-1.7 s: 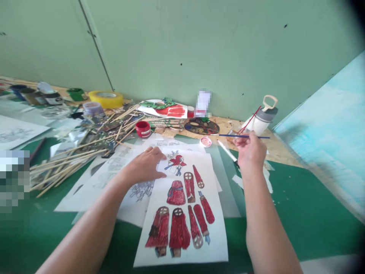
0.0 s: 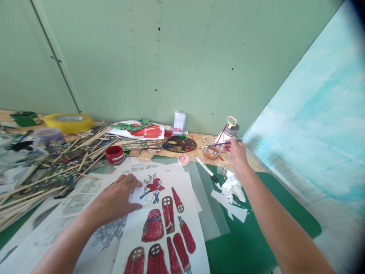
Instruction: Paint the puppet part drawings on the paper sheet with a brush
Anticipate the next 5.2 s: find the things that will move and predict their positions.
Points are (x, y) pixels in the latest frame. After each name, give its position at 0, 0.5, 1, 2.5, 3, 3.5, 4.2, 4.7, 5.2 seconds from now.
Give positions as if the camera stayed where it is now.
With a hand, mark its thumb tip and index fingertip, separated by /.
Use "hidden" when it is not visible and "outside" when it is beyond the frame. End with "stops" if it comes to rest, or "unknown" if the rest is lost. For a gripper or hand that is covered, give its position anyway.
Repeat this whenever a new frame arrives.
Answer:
blue-handled paintbrush: (221, 144) (203, 143) (200, 144) (201, 145) (203, 143) (202, 142) (200, 145) (202, 143) (199, 144)
right hand: (231, 138)/(227, 142) (205, 140)/(203, 142) (202, 141)/(199, 143) (204, 142)/(202, 144) (206, 141)/(202, 143) (203, 138)/(201, 143) (201, 143)/(199, 144) (204, 141)/(201, 143) (200, 140)/(199, 146)

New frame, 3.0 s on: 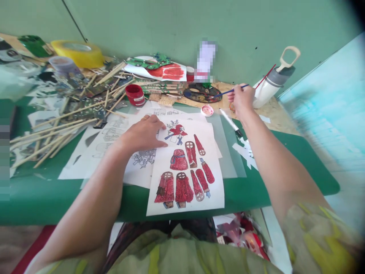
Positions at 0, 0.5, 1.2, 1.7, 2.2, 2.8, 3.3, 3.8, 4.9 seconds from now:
blue-handled paintbrush: (232, 91) (232, 88) (228, 92) (231, 89) (226, 91) (227, 93) (229, 92) (228, 92) (284, 90)
right hand: (236, 87)/(231, 90) (234, 83)/(230, 90) (229, 90)/(227, 91) (234, 87)/(231, 89) (230, 85)/(225, 95) (229, 89)/(225, 93) (229, 89)/(227, 92) (230, 88)/(229, 91) (293, 88)/(292, 89)

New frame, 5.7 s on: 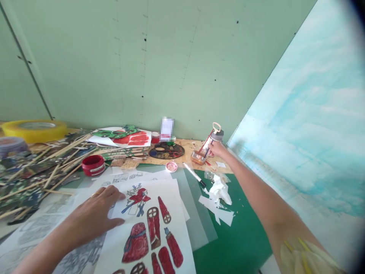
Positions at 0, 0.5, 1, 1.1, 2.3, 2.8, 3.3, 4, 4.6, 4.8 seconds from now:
blue-handled paintbrush: (208, 148) (208, 146) (208, 146) (207, 150) (209, 147) (208, 151) (211, 149) (217, 145) (220, 146) (223, 146)
right hand: (206, 143)/(207, 142) (203, 143)/(205, 142) (204, 145)/(205, 145) (204, 145)/(205, 145) (206, 145)/(207, 145) (206, 145)/(208, 145) (207, 145)/(208, 145) (216, 141)/(216, 144) (223, 141)/(222, 144) (225, 141)/(225, 144)

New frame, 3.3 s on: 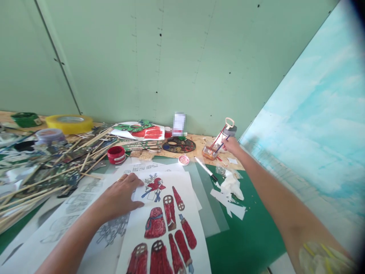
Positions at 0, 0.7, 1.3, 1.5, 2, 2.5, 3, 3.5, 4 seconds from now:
blue-handled paintbrush: (222, 145) (229, 140) (233, 141) (235, 141) (233, 144) (250, 139) (220, 146) (211, 169) (204, 173)
right hand: (218, 140)/(219, 140) (228, 136)/(228, 139) (235, 136)/(234, 140) (238, 136)/(238, 139) (237, 139)/(237, 141) (258, 141)/(254, 139) (231, 150)/(231, 152) (216, 154)/(218, 163) (206, 159)/(208, 167)

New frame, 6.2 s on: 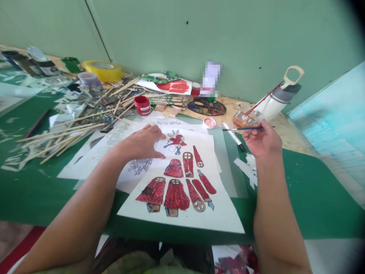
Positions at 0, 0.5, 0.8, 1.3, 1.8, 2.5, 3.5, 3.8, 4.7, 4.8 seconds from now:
blue-handled paintbrush: (245, 129) (280, 126) (281, 128) (280, 129) (278, 127) (284, 130) (289, 128) (286, 129) (256, 122) (228, 126)
left hand: (164, 156)/(165, 140) (163, 156)/(164, 140) (163, 156)/(164, 140) (162, 155)/(164, 140) (161, 155)/(164, 140) (161, 154)/(163, 140) (160, 153)/(163, 139) (161, 154)/(164, 139) (166, 152)/(165, 141) (165, 149)/(165, 142)
right hand: (259, 119)/(259, 127) (293, 124)/(284, 129) (290, 126)/(282, 129) (292, 127)/(281, 129) (288, 127)/(283, 127) (286, 129)/(286, 128) (300, 125)/(282, 129) (300, 126)/(282, 131) (254, 121)/(247, 119) (230, 131)/(223, 125)

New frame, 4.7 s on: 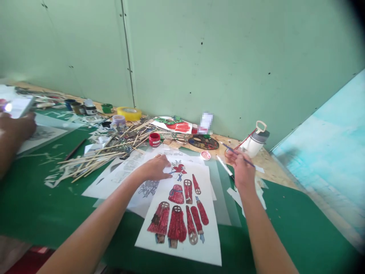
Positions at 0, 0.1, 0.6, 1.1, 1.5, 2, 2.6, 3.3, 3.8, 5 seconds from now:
blue-handled paintbrush: (240, 156) (220, 158) (211, 166) (208, 162) (221, 158) (212, 159) (207, 166) (201, 165) hidden (198, 170)
small red paint jar: (155, 140) (155, 140) (155, 140) (155, 140) (155, 140) (155, 140) (155, 140) (154, 140) (156, 138) (171, 160)
round white jar lid with red stains: (205, 155) (205, 155) (205, 155) (205, 155) (205, 155) (205, 155) (204, 155) (176, 139) (159, 136) (178, 154)
paper sheet with red puppet part drawings: (182, 199) (183, 200) (190, 201) stops
left hand: (172, 177)/(171, 168) (171, 175)/(171, 169) (167, 177)/(171, 168) (166, 176)/(170, 170) (166, 175)/(167, 173) (166, 175)/(168, 174) (165, 165)/(165, 166) (157, 145)/(153, 136) (156, 145)/(155, 131) (178, 170)/(176, 161)
right hand: (238, 155)/(234, 153) (221, 162)/(216, 157) (216, 181)/(206, 173) (220, 175)/(209, 170) (223, 171)/(217, 164) (210, 167)/(209, 159) (203, 155)/(206, 150) (173, 139)/(172, 131) (157, 141)/(151, 129) (176, 157)/(170, 148)

